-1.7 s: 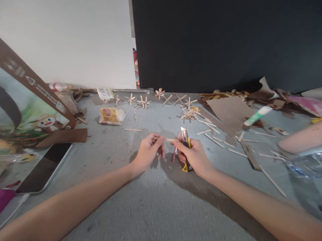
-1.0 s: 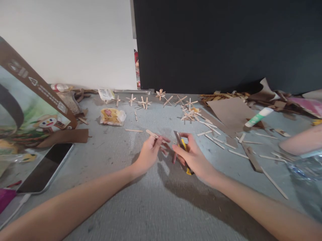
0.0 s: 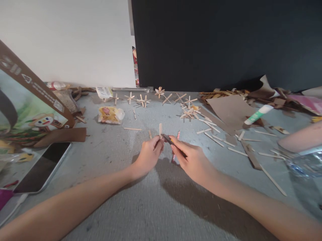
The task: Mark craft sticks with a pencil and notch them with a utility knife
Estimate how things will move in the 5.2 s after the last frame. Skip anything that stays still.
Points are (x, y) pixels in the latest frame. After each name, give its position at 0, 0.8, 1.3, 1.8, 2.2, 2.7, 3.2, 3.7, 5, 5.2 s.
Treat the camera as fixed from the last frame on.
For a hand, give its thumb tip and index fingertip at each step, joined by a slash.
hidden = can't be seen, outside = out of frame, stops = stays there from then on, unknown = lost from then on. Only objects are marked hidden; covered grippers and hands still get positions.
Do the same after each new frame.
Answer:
yellow and black utility knife: (176, 145) (178, 151) (172, 157) (175, 152) (171, 151) (170, 152) (170, 149) (169, 149) (192, 135) (184, 133)
wooden craft stick: (160, 131) (163, 132) (161, 131) (159, 130) (158, 132) (159, 134) (160, 135) (159, 132) (169, 134) (159, 128)
left hand: (165, 139)/(160, 149) (164, 140)/(160, 151) (164, 139)/(161, 151) (163, 138)/(163, 148) (162, 141)/(163, 149) (163, 139)/(168, 143) (160, 139)/(165, 147) (162, 141)/(159, 152) (170, 139)/(167, 145) (163, 135)/(162, 135)
right hand: (174, 148)/(166, 139) (170, 148)/(163, 143) (168, 149)/(160, 148) (173, 153)/(163, 141) (172, 153)/(163, 140) (171, 155)/(162, 145) (170, 151)/(161, 145) (171, 155)/(160, 142) (185, 134)/(181, 132) (180, 135)/(178, 131)

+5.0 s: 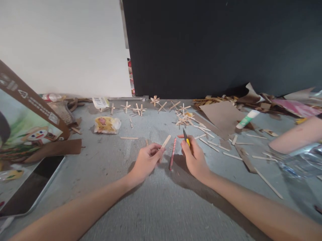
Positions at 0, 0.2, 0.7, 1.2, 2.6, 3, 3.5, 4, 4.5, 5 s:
yellow and black utility knife: (188, 143) (180, 141) (183, 148) stops
wooden craft stick: (166, 142) (156, 137) (147, 136) (145, 136) (159, 142) (159, 142) (159, 143) (159, 143) (162, 142) (164, 143)
pink patterned pencil: (173, 154) (173, 154) hidden hidden (162, 150) (162, 150) (162, 150) hidden hidden hidden
left hand: (167, 148)/(165, 154) (160, 144)/(159, 143) (151, 142)/(148, 138) (149, 140)/(148, 137) (159, 149)/(162, 144) (158, 150)/(162, 145) (158, 151)/(162, 146) (158, 151)/(162, 139) (159, 153)/(167, 142) (162, 157)/(170, 143)
right hand: (182, 141)/(178, 140) (177, 142)/(175, 138) (153, 151)/(151, 147) (161, 146)/(159, 145) (163, 148)/(161, 153) (162, 148)/(161, 155) (162, 149)/(164, 158) (161, 149)/(163, 158) (165, 152)/(162, 158) (167, 153)/(166, 162)

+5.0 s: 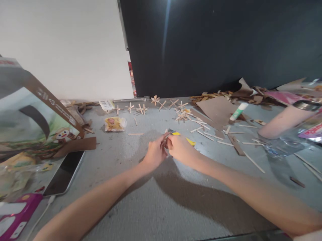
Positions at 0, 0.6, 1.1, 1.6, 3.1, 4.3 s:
yellow and black utility knife: (183, 137) (182, 137) (181, 137) (183, 136) (176, 158) (178, 158)
wooden craft stick: (166, 135) (161, 136) (166, 149) (169, 160) stops
left hand: (165, 146)/(171, 134) (163, 142)/(162, 139) (162, 150)/(162, 154) (164, 157)/(167, 159) (162, 157)/(163, 160) (162, 157)/(164, 159)
right hand: (168, 142)/(168, 149) (186, 137)/(185, 144) (181, 139)/(182, 137) (186, 139)/(183, 138) (180, 161)/(170, 159) (181, 160)/(172, 157)

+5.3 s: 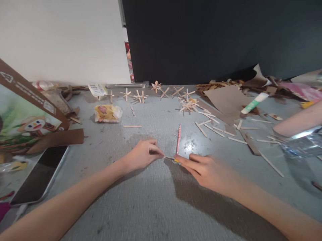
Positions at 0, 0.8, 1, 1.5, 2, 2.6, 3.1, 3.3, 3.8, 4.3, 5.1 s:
yellow and black utility knife: (180, 162) (185, 164) (185, 164) (185, 163) (187, 168) (185, 164) (187, 160) (186, 165) (184, 161) (183, 164) (184, 164)
left hand: (163, 155)/(164, 158) (163, 155)/(164, 159) (163, 155)/(164, 160) (153, 160)/(159, 164) (151, 158)/(159, 163) (149, 158)/(159, 163) (150, 157)/(160, 162) (152, 156)/(162, 163) (163, 157)/(163, 161) stops

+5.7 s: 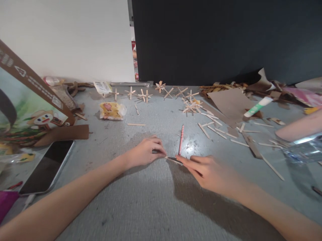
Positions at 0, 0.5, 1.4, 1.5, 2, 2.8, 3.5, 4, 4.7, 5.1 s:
yellow and black utility knife: (180, 161) (190, 162) (190, 153) (189, 151) (188, 152) (184, 153) (179, 156) (185, 156) (193, 157) (190, 133)
wooden craft stick: (173, 161) (169, 167) (173, 163) (172, 161) (172, 161) (173, 161) (173, 162) (172, 160) (172, 156) (168, 146)
left hand: (166, 154)/(166, 158) (164, 153)/(166, 161) (175, 166)/(171, 156) (178, 169)/(171, 157) (178, 171)/(172, 157) (178, 171)/(172, 157) (178, 171)/(174, 158) (179, 171)/(173, 157) (178, 168)/(173, 150) (170, 159)/(171, 141)
right hand: (189, 166)/(174, 158) (190, 163)/(180, 158) (186, 154)/(186, 157) (185, 155)/(188, 157) (185, 155)/(191, 157) (186, 154)/(185, 153) (184, 156)/(184, 159) unknown

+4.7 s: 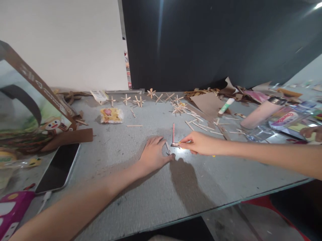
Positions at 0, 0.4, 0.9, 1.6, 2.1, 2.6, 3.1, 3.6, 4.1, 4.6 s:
yellow and black utility knife: (184, 144) (180, 127) (171, 136) (176, 135) (172, 141) (171, 142) (169, 142) (169, 148) (176, 137) (173, 134)
wooden craft stick: (168, 148) (164, 140) (162, 137) (157, 132) (156, 132) (157, 133) (156, 133) (154, 132) (156, 132) (162, 139)
left hand: (174, 156)/(169, 143) (167, 149)/(166, 135) (164, 146)/(162, 132) (159, 139)/(157, 126) (158, 138)/(156, 126) (158, 139)/(157, 127) (157, 139)/(156, 128) (155, 138)/(154, 127) (160, 137)/(153, 125) (162, 146)/(162, 132)
right hand: (177, 146)/(183, 153) (173, 130)/(174, 133) (163, 140)/(164, 141) (174, 137)/(168, 132) (171, 141)/(164, 136) (171, 143)/(164, 137) (169, 143)/(163, 140) (165, 142)/(159, 142) (167, 137)/(168, 141) (163, 142)/(164, 146)

